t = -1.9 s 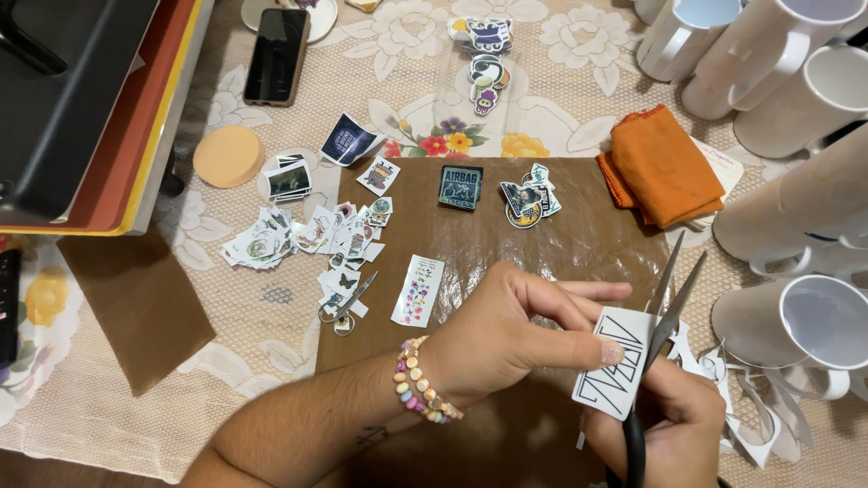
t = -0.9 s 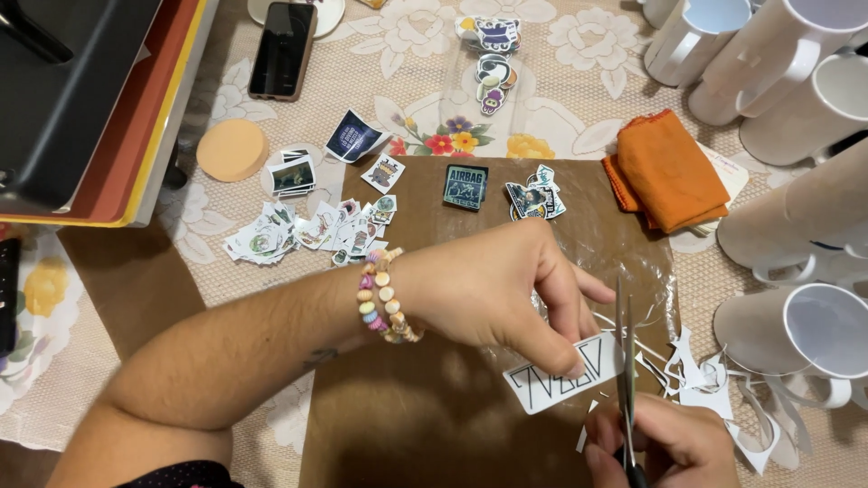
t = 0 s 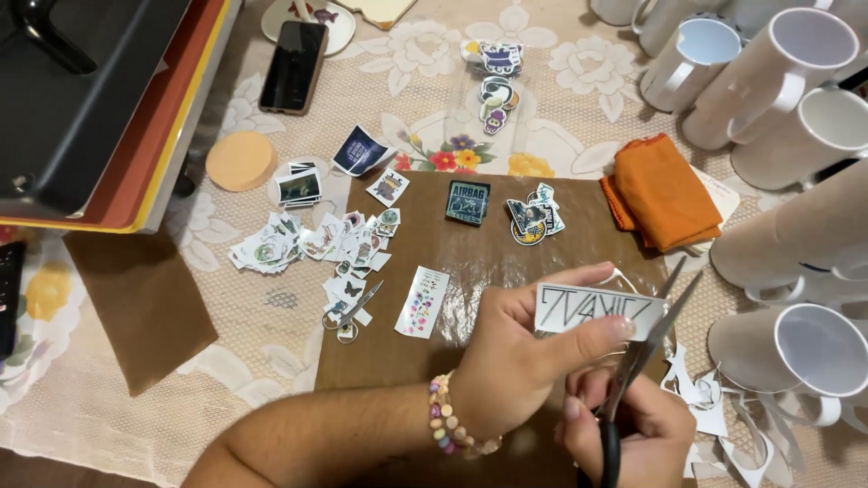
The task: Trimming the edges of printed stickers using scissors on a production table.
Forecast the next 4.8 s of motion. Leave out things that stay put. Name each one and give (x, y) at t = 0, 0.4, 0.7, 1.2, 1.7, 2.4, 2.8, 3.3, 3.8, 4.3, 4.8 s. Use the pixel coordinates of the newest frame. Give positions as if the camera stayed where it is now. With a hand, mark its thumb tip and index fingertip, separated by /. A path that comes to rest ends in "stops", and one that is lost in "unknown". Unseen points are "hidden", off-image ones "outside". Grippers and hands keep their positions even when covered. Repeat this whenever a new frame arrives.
black-handled scissors: (629, 369) (623, 368) (620, 368) (619, 368) (622, 364) (620, 364) (624, 368) (624, 369) (631, 380) (624, 388) (605, 402)
white sticker with black lettering: (598, 313) (593, 313) (591, 314) (591, 311) (591, 310) (589, 310) (585, 327) (583, 334) (583, 336) (574, 338) (566, 345)
left hand: (621, 330)/(619, 267) (630, 334)/(641, 290) (622, 335)/(634, 278) (622, 328)/(634, 281) (624, 331)/(634, 273) (624, 328)/(621, 332) (616, 353)/(614, 344) (614, 353)/(623, 335) (609, 365)/(606, 355) (587, 375)/(586, 361) (576, 386)/(558, 372)
right hand: (563, 400)/(586, 422) (566, 389)/(586, 411) (566, 387)/(586, 410) (564, 389)/(585, 409) (566, 389)/(589, 415) (564, 387)/(589, 409) (570, 390)/(595, 413) (574, 391)/(594, 409) (580, 403)/(605, 425) (579, 433)/(608, 455) (575, 459)/(613, 480)

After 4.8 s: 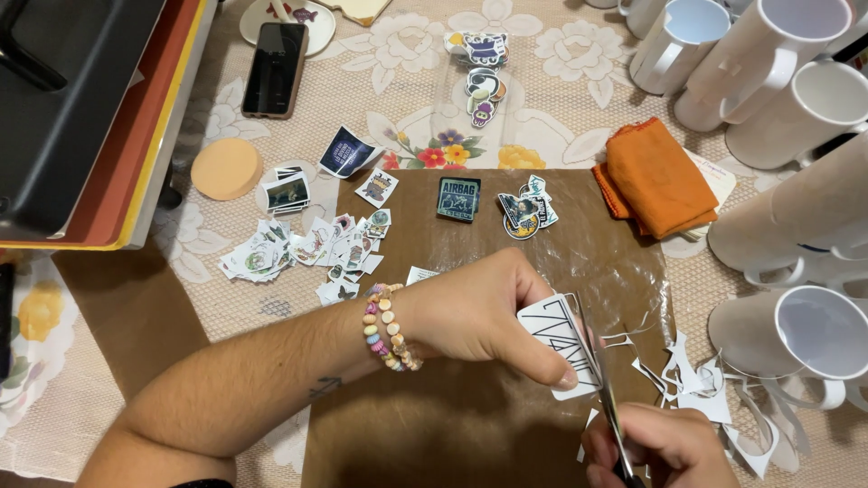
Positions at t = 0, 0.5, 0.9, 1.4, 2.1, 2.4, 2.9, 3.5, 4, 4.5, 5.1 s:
black-handled scissors: (606, 399) (643, 395) (609, 350) (611, 346) (612, 350) (611, 350) (667, 340) (558, 311) (569, 311) (544, 318) (538, 313)
white sticker with black lettering: (560, 346) (560, 323) (569, 292) (571, 300) (570, 300) (565, 300) (565, 312) (468, 391) (418, 356) (453, 204) (432, 212)
left hand: (573, 387)/(554, 373) (572, 364)/(564, 352) (589, 316)/(574, 320) (604, 323)/(582, 352) (604, 324)/(589, 345) (603, 325)/(581, 347) (595, 327)/(601, 305) (497, 368)/(507, 356) (462, 332)/(457, 332) (467, 195)/(453, 193) (353, 148)/(327, 140)
right hand: (578, 459)/(618, 477) (591, 424)/(613, 438) (558, 381)/(586, 390) (565, 370)/(586, 389) (565, 372)/(589, 391) (566, 371)/(588, 391) (593, 354)/(622, 357) (512, 331)/(529, 327) (526, 318)/(537, 322) (507, 336)/(515, 323) (524, 324)/(504, 308)

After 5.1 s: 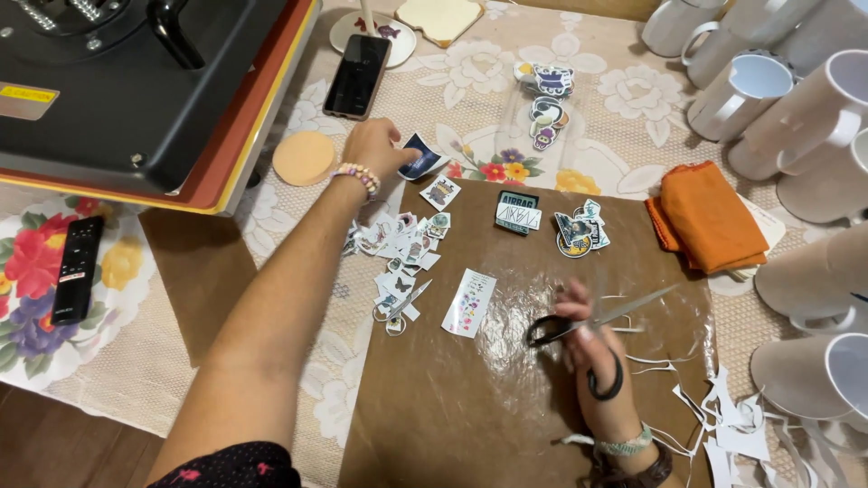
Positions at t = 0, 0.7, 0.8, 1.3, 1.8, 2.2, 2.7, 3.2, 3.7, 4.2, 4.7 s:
black-handled scissors: (591, 324) (621, 322) (604, 310) (638, 306) (632, 283) (658, 293) (653, 324) (585, 353) (592, 350) stops
dark blue sticker with purple circle and text: (419, 157) (486, 192) (513, 231) (541, 283) (533, 325) (565, 304) (575, 275) (585, 276) (590, 278) stops
left hand: (422, 154)/(399, 144) (464, 188)/(464, 162) (486, 221)/(490, 198) (506, 281)/(509, 263) (537, 356)/(549, 329) (564, 326)/(558, 297) (580, 286)/(550, 311) (585, 312)/(578, 284) (579, 309)/(582, 297) (566, 313)/(585, 295) (570, 322)/(586, 306)
right hand: (578, 332)/(556, 316) (571, 339)/(582, 298) (547, 326)/(563, 299) (578, 317)/(611, 315) (565, 303)/(595, 286) (588, 310)/(621, 304) (584, 359)/(625, 321) (526, 380)/(553, 382) (535, 374)/(562, 385) (538, 373)/(563, 381) (542, 372)/(567, 381)

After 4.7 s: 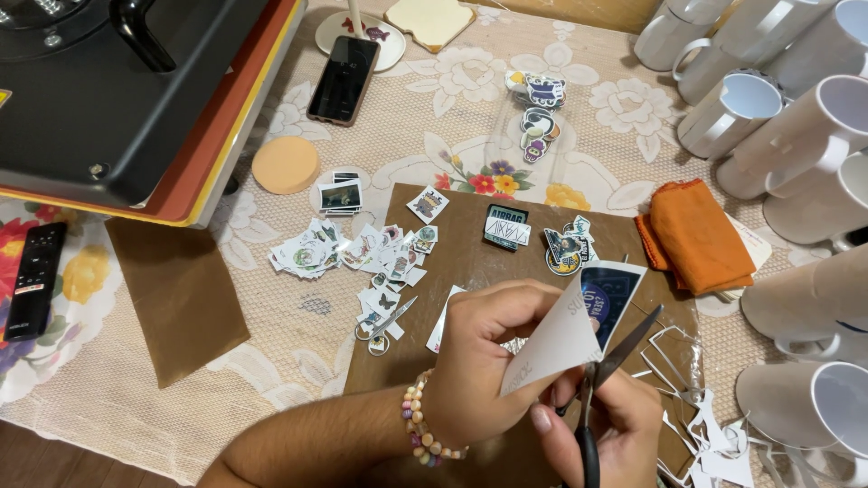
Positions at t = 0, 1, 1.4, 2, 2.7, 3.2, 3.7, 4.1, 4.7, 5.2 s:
left hand: (566, 362)/(583, 345) (578, 348)/(576, 323) (579, 347)/(572, 329) (577, 347)/(572, 329) (576, 349)/(571, 327) (577, 334)/(557, 336) (589, 344)/(568, 356) stops
right hand: (533, 406)/(559, 413) (536, 404)/(562, 426) (536, 404)/(559, 427) (534, 402)/(559, 428) (534, 400)/(562, 429) (534, 398)/(565, 423) (550, 397)/(567, 419) stops

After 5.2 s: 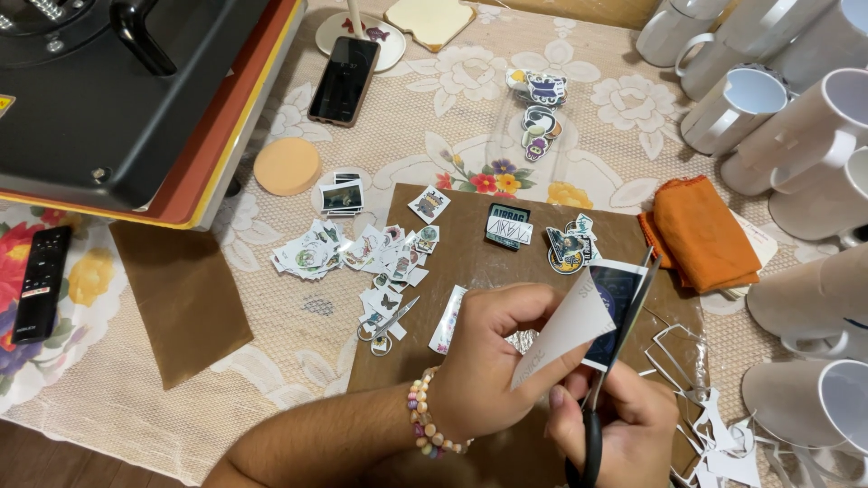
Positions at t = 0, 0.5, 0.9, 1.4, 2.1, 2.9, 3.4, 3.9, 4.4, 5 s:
black-handled scissors: (601, 375) (604, 378) (629, 365) (628, 364) (634, 364) (638, 364) (640, 364) (638, 377) (637, 396) (631, 383)
dark blue sticker with purple circle and text: (598, 313) (599, 322) (612, 341) (612, 340) (616, 347) (618, 351) (619, 349) (596, 348) (589, 350) (613, 315)
left hand: (589, 339)/(567, 354) (594, 343)/(557, 361) (605, 359)/(604, 353) (603, 361)/(605, 347) (607, 364)/(611, 350) (613, 367)/(604, 365) (610, 366)/(608, 363) (591, 362)/(580, 368) (583, 367)/(569, 369) (601, 330)/(606, 295)
right hand: (554, 391)/(572, 413) (560, 395)/(563, 394) (575, 396)/(584, 397) (577, 400)/(587, 402) (579, 395)/(583, 381) (584, 393)/(591, 387) (588, 399)/(599, 399) (583, 406)/(604, 427) (587, 430)/(612, 453) (580, 405)/(599, 422)

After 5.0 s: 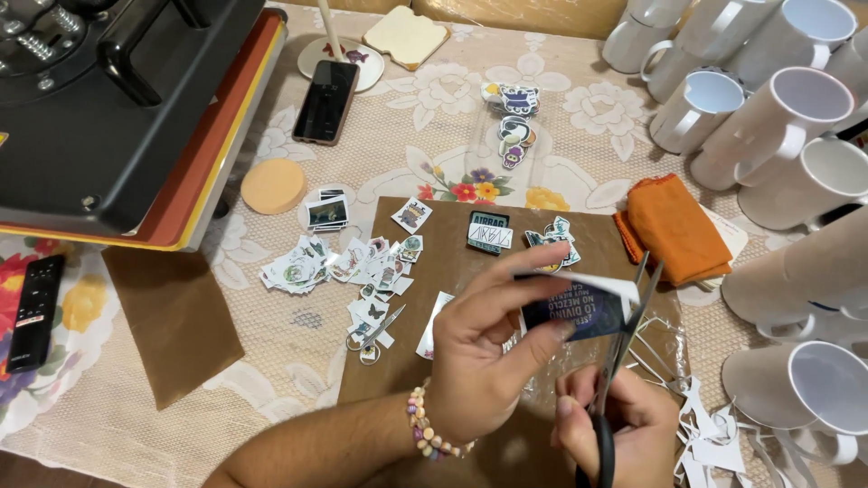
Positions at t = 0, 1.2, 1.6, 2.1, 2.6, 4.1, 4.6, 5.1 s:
black-handled scissors: (606, 374) (606, 380) (604, 384) (602, 383) (598, 381) (603, 389) (604, 391) (611, 401)
dark blue sticker with purple circle and text: (575, 306) (581, 294) (583, 294) (583, 297) (580, 296) (585, 326) (583, 327) (586, 348)
left hand: (565, 322)/(567, 288) (566, 325)/(580, 259) (567, 327)/(583, 258) (566, 327)/(581, 259) (560, 327)/(577, 261) (563, 358)/(583, 293) (561, 358)/(582, 294) (565, 376)/(585, 314)
right hand: (559, 399)/(578, 414) (558, 411)/(580, 423) (560, 414)/(579, 427) (558, 414)/(575, 430) (553, 414)/(573, 429) (561, 406)/(571, 414) (561, 405)/(571, 415) (569, 412)/(568, 385)

